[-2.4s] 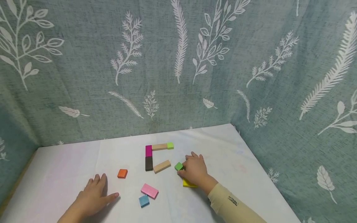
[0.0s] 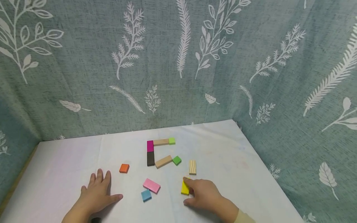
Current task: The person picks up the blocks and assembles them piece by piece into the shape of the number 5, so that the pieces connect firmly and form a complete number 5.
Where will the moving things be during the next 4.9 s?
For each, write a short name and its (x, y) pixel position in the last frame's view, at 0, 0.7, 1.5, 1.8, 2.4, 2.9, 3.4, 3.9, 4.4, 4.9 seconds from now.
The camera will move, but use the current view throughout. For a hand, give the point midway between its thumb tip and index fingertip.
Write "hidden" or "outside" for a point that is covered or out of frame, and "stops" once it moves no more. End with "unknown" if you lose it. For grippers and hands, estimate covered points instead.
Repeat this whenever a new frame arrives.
yellow rectangular block: (186, 187) (185, 184) (185, 177) (185, 174) (183, 172) stops
striped wooden block: (192, 167) (197, 164) (202, 160) hidden hidden hidden hidden (201, 160) stops
right hand: (180, 189) (179, 183) (182, 180) (182, 175) (180, 172) (179, 171) (178, 170) (198, 160) stops

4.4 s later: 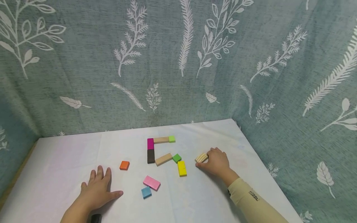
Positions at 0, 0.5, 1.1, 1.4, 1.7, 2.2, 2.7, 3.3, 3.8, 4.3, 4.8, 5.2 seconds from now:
striped wooden block: (201, 158) (201, 158) (201, 165) (194, 178) (187, 183) (185, 183) stops
right hand: (197, 162) (199, 160) (197, 171) (190, 180) (184, 186) (182, 187) (181, 188) (181, 174) stops

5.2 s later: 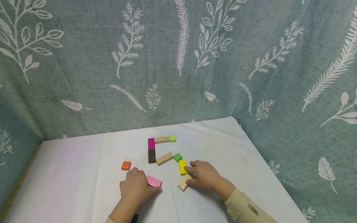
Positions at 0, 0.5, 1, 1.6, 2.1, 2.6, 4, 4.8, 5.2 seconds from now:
light pink rectangular block: (154, 181) (157, 182) (157, 181) (158, 183) (170, 195) (170, 190) (174, 190) stops
left hand: (148, 186) (151, 186) (151, 186) (154, 185) (166, 195) (165, 192) (168, 190) stops

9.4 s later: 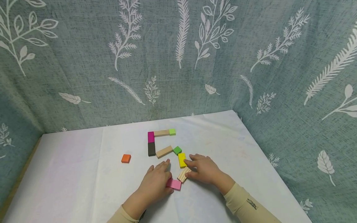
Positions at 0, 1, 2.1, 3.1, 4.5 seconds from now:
blue square block: hidden (147, 184) (157, 183) stops
left hand: (168, 184) (144, 186) (151, 184) (151, 186) (121, 156)
right hand: (180, 167) (180, 167) (191, 158) (194, 160) (193, 161)

